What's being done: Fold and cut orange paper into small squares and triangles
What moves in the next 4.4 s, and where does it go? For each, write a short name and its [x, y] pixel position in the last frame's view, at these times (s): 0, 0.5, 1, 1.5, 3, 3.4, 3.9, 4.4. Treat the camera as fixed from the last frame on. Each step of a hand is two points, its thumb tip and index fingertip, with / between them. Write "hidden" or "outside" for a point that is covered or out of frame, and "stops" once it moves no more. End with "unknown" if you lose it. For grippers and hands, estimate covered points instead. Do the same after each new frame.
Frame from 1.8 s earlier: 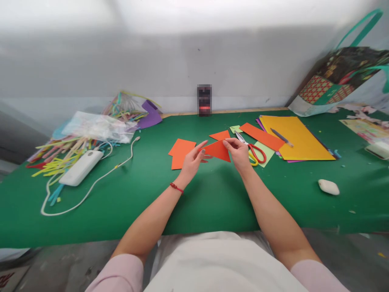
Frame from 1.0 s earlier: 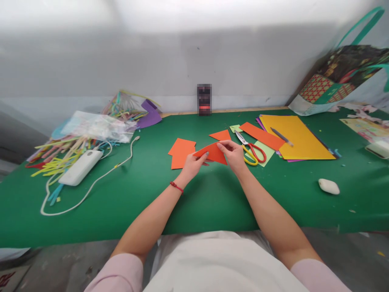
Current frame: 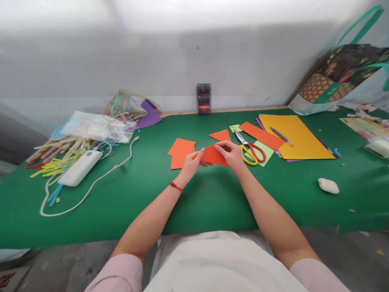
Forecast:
large folded orange paper triangle: [215, 155] [215, 155] [214, 158] [206, 151] [217, 166] [216, 166] [218, 161] [215, 155]
left hand: [206, 148]/[211, 157] [207, 148]/[213, 156] [208, 158]/[208, 161] [203, 146]/[207, 154] [209, 159]/[201, 166] [212, 161]/[206, 169] [214, 165]/[212, 166] [211, 152]/[209, 151]
right hand: [215, 146]/[215, 147] [216, 145]/[216, 146] [214, 148]/[213, 150] [214, 149]/[215, 150] [214, 155]/[215, 160] [213, 156]/[212, 160] [216, 150]/[214, 155] [219, 144]/[216, 149]

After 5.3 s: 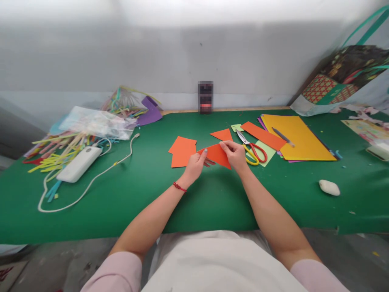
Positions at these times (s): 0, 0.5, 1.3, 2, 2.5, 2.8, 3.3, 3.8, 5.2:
left hand: [209, 148]/[215, 157] [202, 146]/[212, 146] [206, 147]/[212, 145] [205, 146]/[212, 150] [199, 143]/[206, 143] [202, 144]/[206, 142] [200, 144]/[205, 139] [209, 148]/[216, 157] [203, 145]/[210, 144]

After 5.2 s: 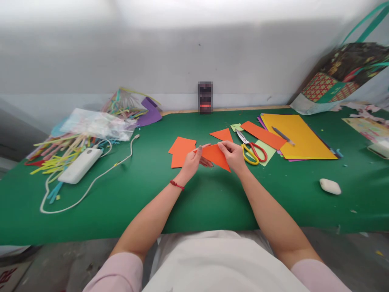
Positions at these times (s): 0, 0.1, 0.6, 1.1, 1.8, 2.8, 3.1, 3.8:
large folded orange paper triangle: [216, 155] [216, 155] [215, 156] [214, 156] [214, 156] [211, 150] [206, 145] [207, 148]
left hand: [203, 145]/[210, 145] [201, 144]/[209, 143] [197, 143]/[207, 142] [210, 149]/[214, 152] [209, 149]/[217, 167] [217, 157]/[216, 164] [205, 148]/[205, 157] [210, 150]/[214, 161]

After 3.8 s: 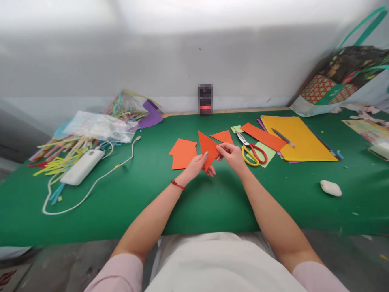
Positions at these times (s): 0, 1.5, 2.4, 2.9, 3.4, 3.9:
large folded orange paper triangle: [208, 149] [210, 149] [198, 146] [200, 146] [203, 147] [199, 144]
left hand: [211, 152]/[214, 162] [215, 156]/[213, 163] [206, 148]/[209, 165] [205, 147]/[210, 166] [191, 141]/[205, 154] [205, 150]/[204, 157]
right hand: [216, 146]/[216, 151] [217, 146]/[217, 151] [209, 157]/[214, 163] [208, 158]/[215, 164] [210, 157]/[215, 163] [245, 148]/[244, 147]

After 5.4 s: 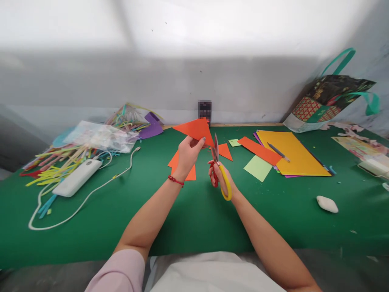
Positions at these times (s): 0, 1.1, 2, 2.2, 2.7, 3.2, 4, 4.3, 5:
large folded orange paper triangle: [198, 130] [198, 132] [197, 132] [198, 132] [198, 132] [197, 132] [197, 132] [202, 136] [203, 136]

